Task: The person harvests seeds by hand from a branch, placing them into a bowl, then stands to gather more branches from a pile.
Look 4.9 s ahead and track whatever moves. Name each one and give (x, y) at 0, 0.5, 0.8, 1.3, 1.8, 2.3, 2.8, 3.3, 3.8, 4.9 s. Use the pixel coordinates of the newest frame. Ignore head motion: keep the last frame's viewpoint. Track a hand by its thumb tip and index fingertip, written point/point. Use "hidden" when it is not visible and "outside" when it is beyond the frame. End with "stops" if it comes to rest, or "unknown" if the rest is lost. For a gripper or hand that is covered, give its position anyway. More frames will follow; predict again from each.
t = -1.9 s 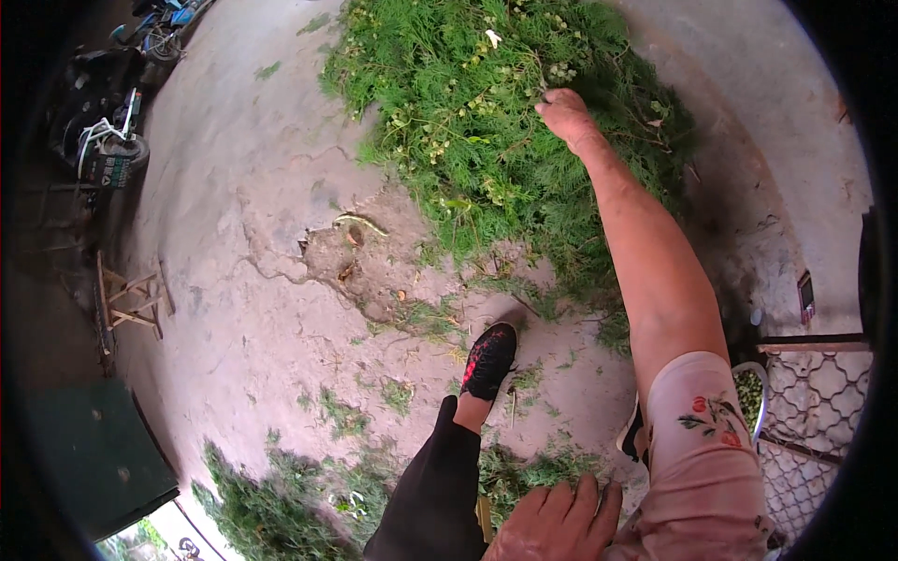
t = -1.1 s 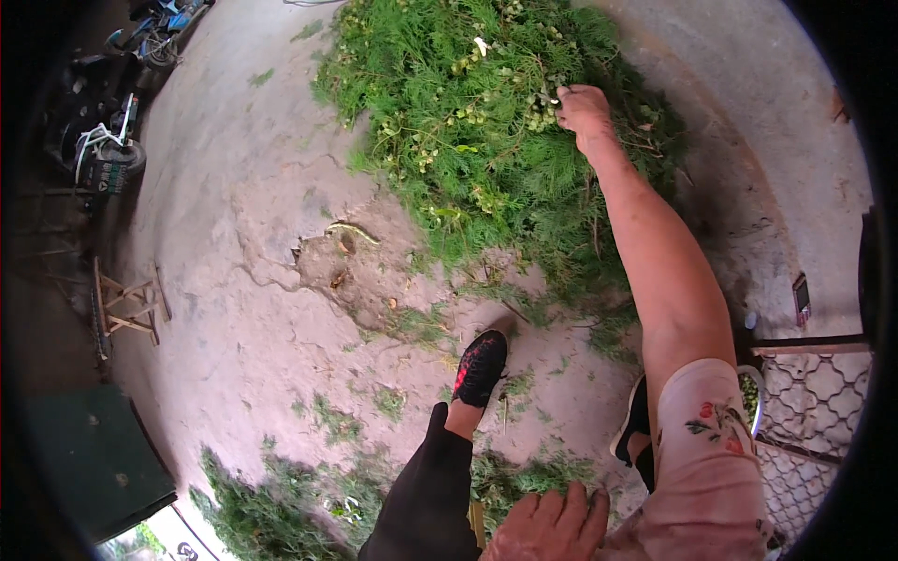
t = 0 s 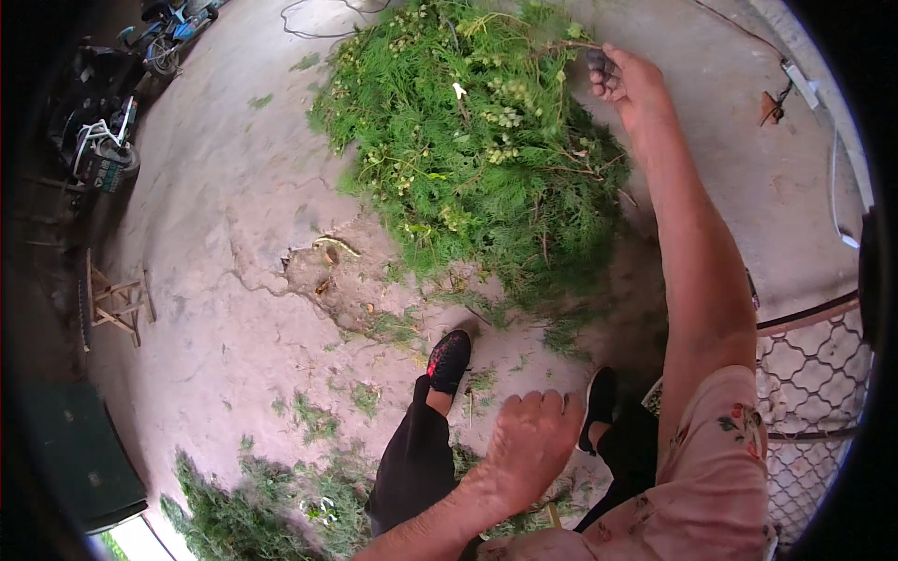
cypress branch with green seed cones: (526, 53) (586, 182) (603, 262) (592, 328) (643, 290) (617, 278) (623, 278) (647, 277) (654, 278) (643, 292)
left hand: (559, 428)/(566, 407) (590, 346)/(592, 322) (593, 328)/(601, 303) (603, 369)/(627, 336) (614, 333)/(610, 345) (609, 339)/(607, 337) (629, 359)/(624, 345) (640, 368)/(638, 359) (642, 374)/(645, 360) (614, 399)/(615, 378)
right hand: (606, 46)/(597, 51) (694, 181)/(681, 194) (685, 312)/(662, 325) (660, 352)/(647, 376) (635, 377)/(631, 371) (621, 385)/(623, 378) (637, 365)/(645, 341) (667, 352)/(650, 358) (650, 369)/(647, 348) (742, 301)/(721, 293)

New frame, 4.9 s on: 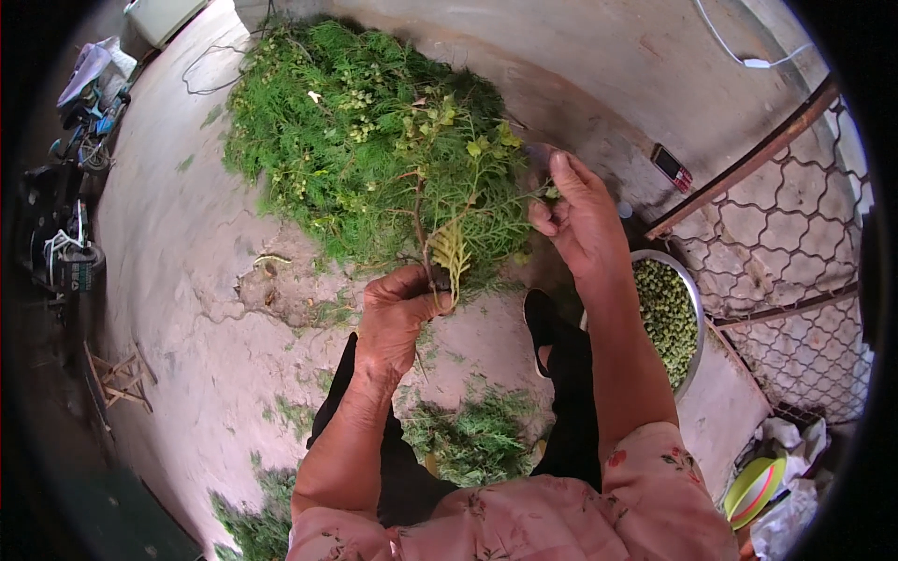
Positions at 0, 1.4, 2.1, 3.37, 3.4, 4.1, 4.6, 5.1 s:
cypress branch with green seed cones: (438, 189) (473, 201) (478, 203) (466, 209) (465, 209) (464, 267) (473, 282) (487, 286)
left hand: (454, 298)/(447, 277) (466, 278)/(469, 266) (472, 286)/(476, 272) (498, 305)/(497, 294) (502, 309)/(501, 298) (433, 256)/(438, 233) (470, 263)/(451, 265) (485, 266)/(469, 271)
right hand: (565, 152)/(541, 156) (652, 152)/(634, 158) (497, 217)/(490, 217) (529, 195)/(526, 203) (524, 200)/(523, 207) (481, 220)/(486, 241) (491, 223)/(491, 238) (498, 217)/(492, 219)

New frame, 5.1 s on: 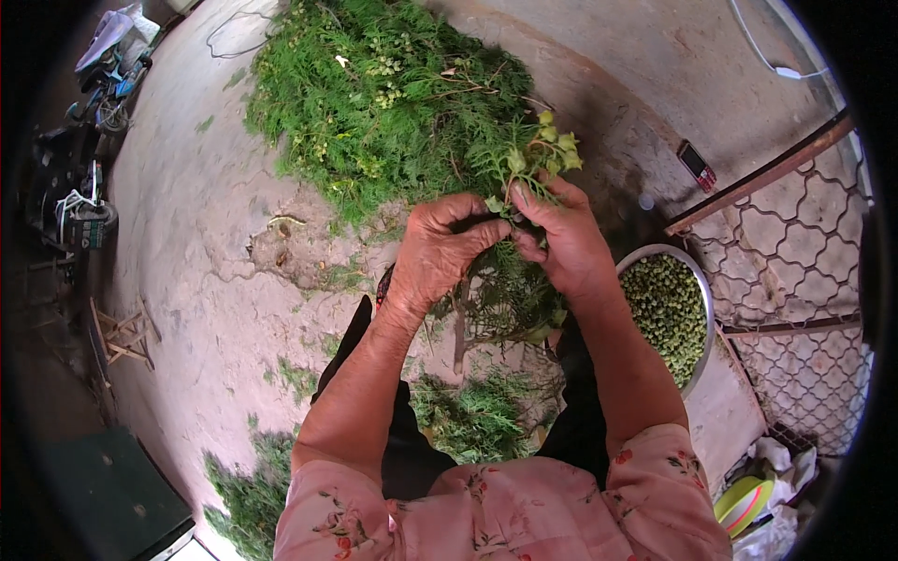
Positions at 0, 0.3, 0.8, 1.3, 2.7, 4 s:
cypress branch with green seed cones: (505, 252) (503, 257) (486, 262) (478, 270) (471, 244) (471, 254)
left hand: (504, 232)/(488, 235) (494, 229)/(485, 232) (472, 223)/(468, 210) (474, 230)/(475, 219) (442, 201)/(443, 201) (456, 207)/(451, 196)
right hand: (522, 182)/(516, 185) (514, 183)/(512, 192) (524, 182)/(512, 191) (466, 218)/(477, 194) (509, 187)/(499, 185) (489, 212)/(483, 211)

